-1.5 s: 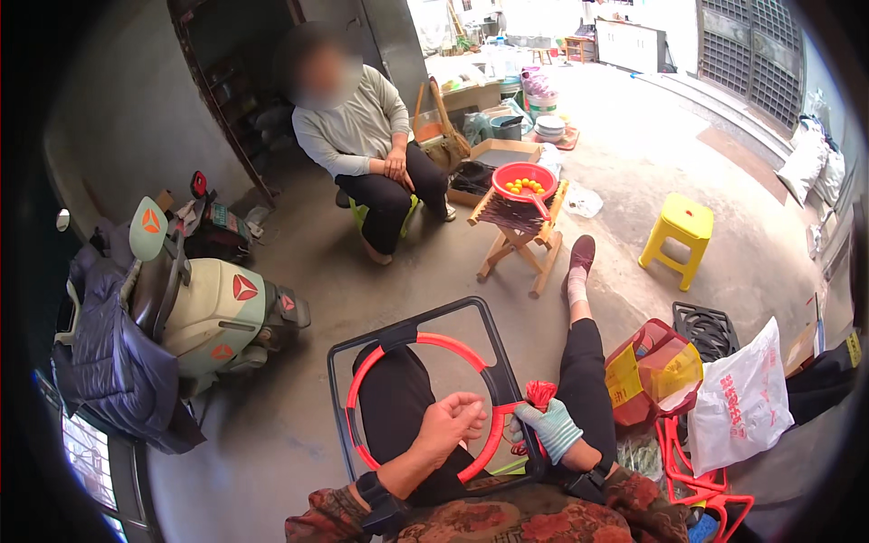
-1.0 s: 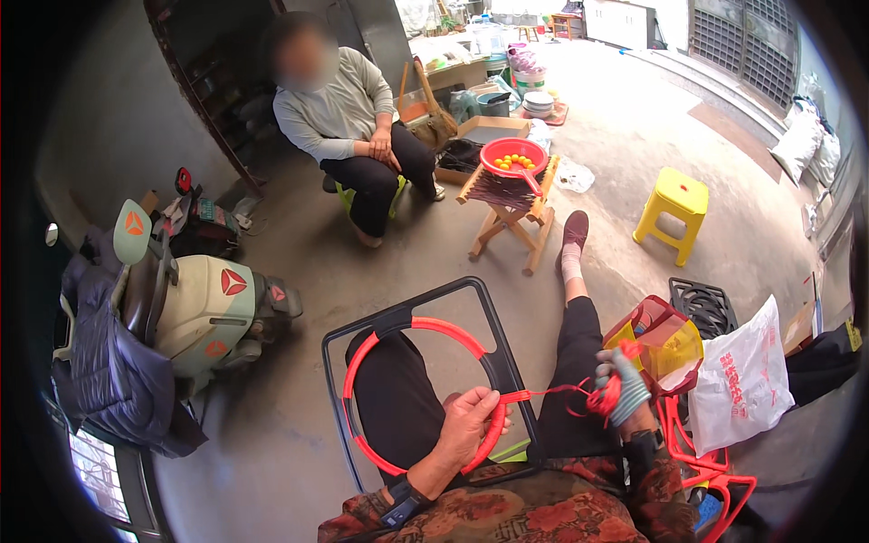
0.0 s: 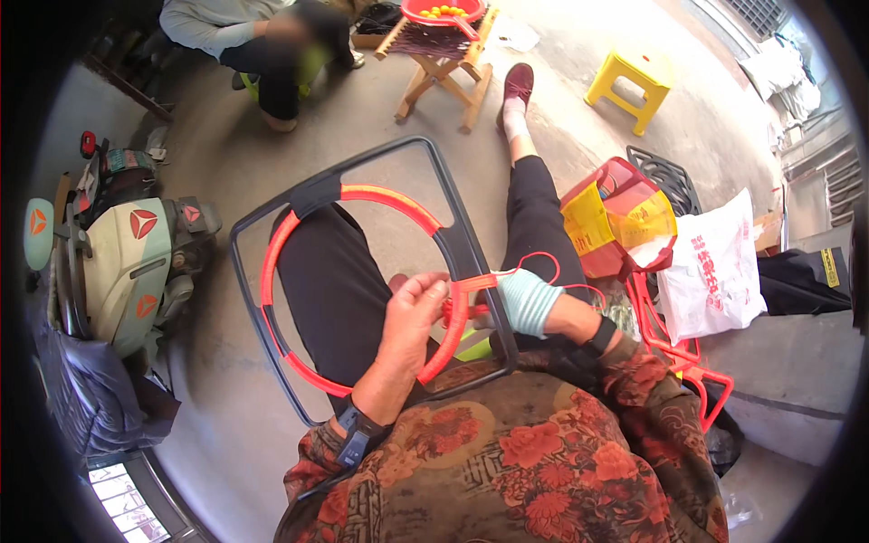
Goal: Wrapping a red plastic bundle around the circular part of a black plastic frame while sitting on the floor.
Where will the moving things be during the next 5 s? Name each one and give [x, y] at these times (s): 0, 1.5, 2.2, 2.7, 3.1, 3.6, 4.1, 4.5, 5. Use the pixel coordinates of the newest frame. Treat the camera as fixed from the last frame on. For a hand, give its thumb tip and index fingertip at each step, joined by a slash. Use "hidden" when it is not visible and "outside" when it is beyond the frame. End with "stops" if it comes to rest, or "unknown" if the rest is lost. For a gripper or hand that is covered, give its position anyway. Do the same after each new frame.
black plastic frame with red-wrapped ring: [369, 288] [342, 313] [350, 305] stops
red plastic cord bundle: [459, 308] [642, 237] [541, 276] [639, 228] [513, 273] [523, 264] [533, 213] [398, 256] [623, 224]
left hand: [439, 283]/[447, 279] [429, 301]/[429, 288] [406, 288]/[411, 287] [418, 290]/[421, 290] [419, 290]/[421, 292] [421, 294]/[428, 295] [419, 288]/[435, 290] [406, 290]/[409, 276] [425, 295]/[428, 302]
right hand: [479, 319]/[470, 293] [640, 233]/[645, 233] [522, 271]/[520, 279] [629, 219]/[636, 219] [498, 259]/[485, 257] [527, 219]/[525, 248] [534, 214]/[536, 193] [468, 255]/[470, 247] [655, 204]/[629, 192]

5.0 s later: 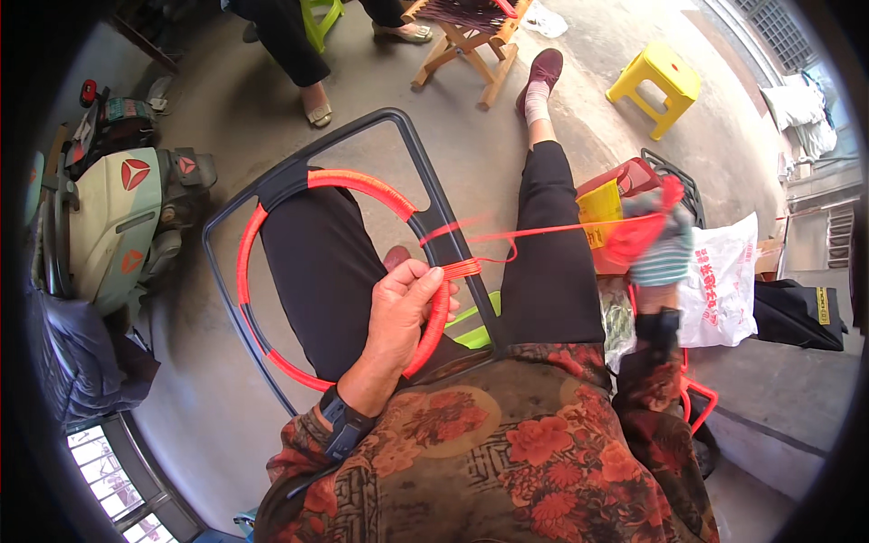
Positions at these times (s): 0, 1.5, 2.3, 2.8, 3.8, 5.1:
red plastic cord bundle: [645, 224] [574, 265] [435, 236] [669, 225] [537, 252] [519, 268]
left hand: [435, 269]/[437, 277] [431, 264]/[439, 267] [397, 276]/[395, 269] [426, 260]/[433, 270] [406, 253]/[419, 255] [445, 277]/[448, 286]
right hand: [679, 209]/[655, 193] [568, 281]/[557, 261] [444, 253]/[438, 218] [669, 202]/[670, 196] [526, 225]/[517, 246] [485, 273]/[495, 277]

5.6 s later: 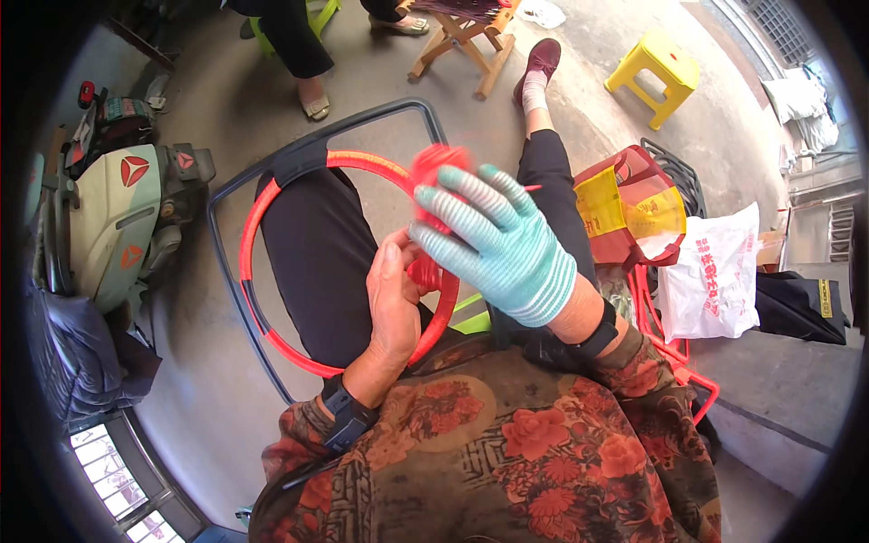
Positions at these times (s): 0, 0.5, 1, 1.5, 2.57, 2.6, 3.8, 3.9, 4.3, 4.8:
black plastic frame with red-wrapped ring: [353, 258] [349, 257] [348, 258] [347, 258] [337, 254] stops
red plastic cord bundle: [433, 210] [404, 223] [689, 230] [521, 238] [677, 233] [663, 233] [403, 244] [386, 217] [534, 219] [656, 218]
left hand: [392, 241]/[420, 226] [419, 243]/[434, 235] [435, 256]/[439, 266] [438, 254]/[433, 247] [425, 252]/[425, 257] [429, 251]/[430, 254] [395, 241]/[396, 230] [392, 245]/[393, 232] [406, 242]/[405, 233] [410, 239]/[417, 241]
right hand: [459, 255]/[437, 232] [450, 261]/[445, 254] [686, 199]/[678, 191] [495, 238]/[499, 248] [684, 223]/[678, 217] [657, 222]/[655, 210] [471, 222]/[489, 169] [465, 229]/[477, 168] [529, 215]/[533, 191] [648, 196]/[644, 193]

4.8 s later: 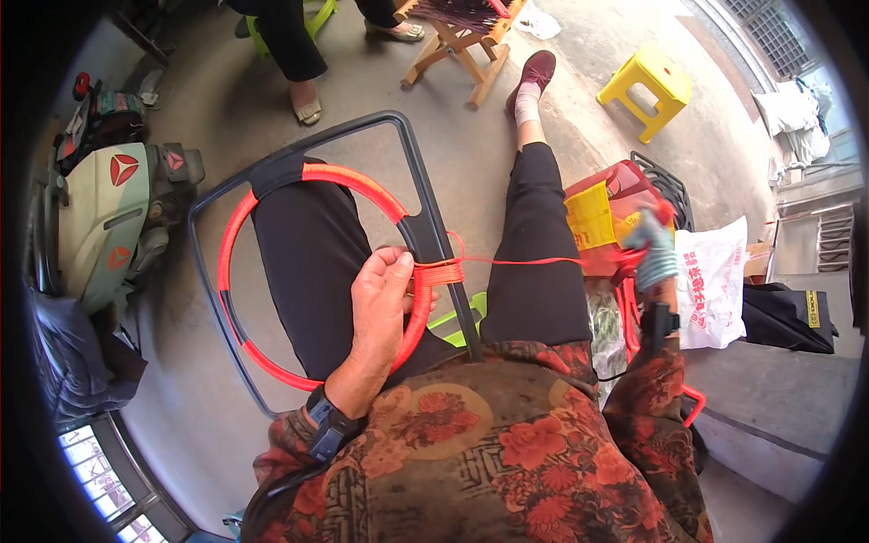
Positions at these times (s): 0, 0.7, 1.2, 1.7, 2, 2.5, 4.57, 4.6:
red plastic cord bundle: [648, 233] [528, 252] [513, 188] [397, 233] [369, 239] [369, 250] [571, 258] [529, 271]
left hand: [404, 253]/[410, 255] [414, 266]/[415, 269] [398, 252]/[414, 248] [419, 268]/[407, 239] [384, 255]/[377, 237] [386, 260]/[384, 238] [421, 251]/[427, 249] [419, 252]/[425, 249]
right hand: [640, 212]/[636, 208] [543, 212]/[534, 235] [519, 201]/[525, 176] [422, 259]/[414, 242] [476, 203]/[467, 207] [428, 276]/[424, 264] [581, 260]/[571, 246] [537, 281]/[530, 260]

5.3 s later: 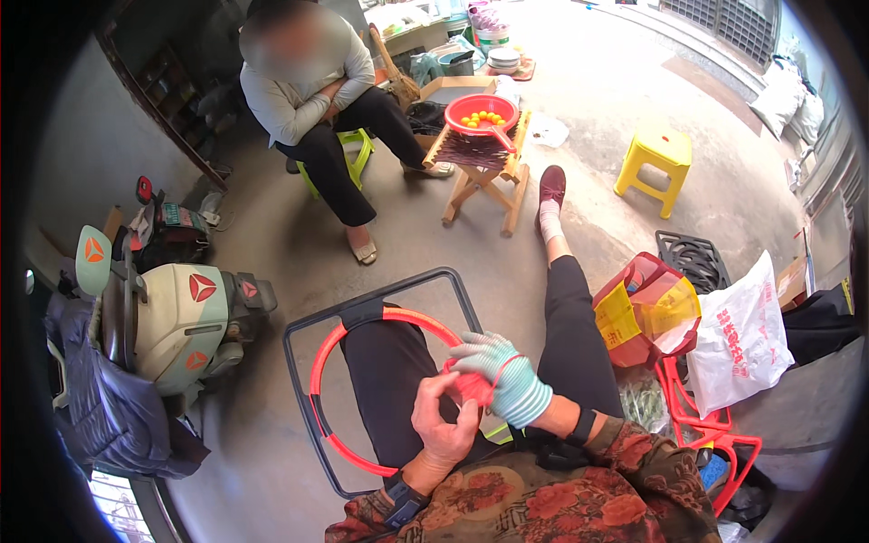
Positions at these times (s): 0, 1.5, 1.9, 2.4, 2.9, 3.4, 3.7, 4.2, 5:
red plastic cord bundle: [468, 387] [541, 387] [543, 386] [547, 383] [547, 358] [516, 336] [441, 350] [433, 361] [427, 366]
left hand: [467, 394]/[459, 379] [465, 378]/[472, 379] [467, 378]/[474, 382] [467, 379]/[475, 383] [465, 376]/[473, 380] [444, 370]/[464, 367] [449, 369]/[455, 361] [453, 378]/[454, 373] [451, 373]/[448, 365]
right hand: [469, 381]/[459, 357] [517, 382]/[521, 392] [520, 379]/[525, 391] [527, 374]/[527, 385] [546, 325]/[546, 345] [526, 341]/[515, 320] [505, 339]/[502, 336] [498, 360]/[502, 356] [513, 317]/[510, 316]

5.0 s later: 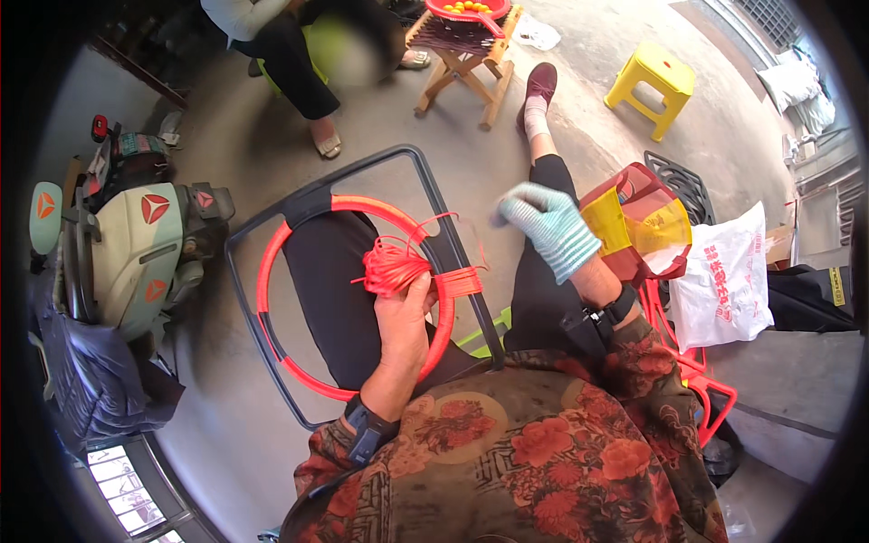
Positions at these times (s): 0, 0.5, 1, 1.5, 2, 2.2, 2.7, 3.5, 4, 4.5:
red plastic cord bundle: [396, 269] [500, 232] [588, 255] [551, 277] [585, 258] [543, 261] [439, 269] [528, 282] [524, 269] [514, 282]
left hand: [425, 277]/[421, 267] [431, 278]/[434, 266] [441, 281]/[436, 277] [445, 280]/[441, 281] [436, 276]/[442, 282] [435, 279]/[440, 273] [417, 287]/[415, 281] [442, 273]/[454, 277] [443, 277]/[449, 281] [453, 286]/[457, 295]
right hand: [501, 213]/[497, 211] [508, 235]/[505, 225] [583, 223]/[569, 214] [539, 265]/[538, 282] [587, 258]/[577, 249] [472, 307]/[460, 275] [448, 278]/[439, 252] [516, 257]/[505, 260] [514, 230]/[511, 244] [483, 282]/[494, 289]

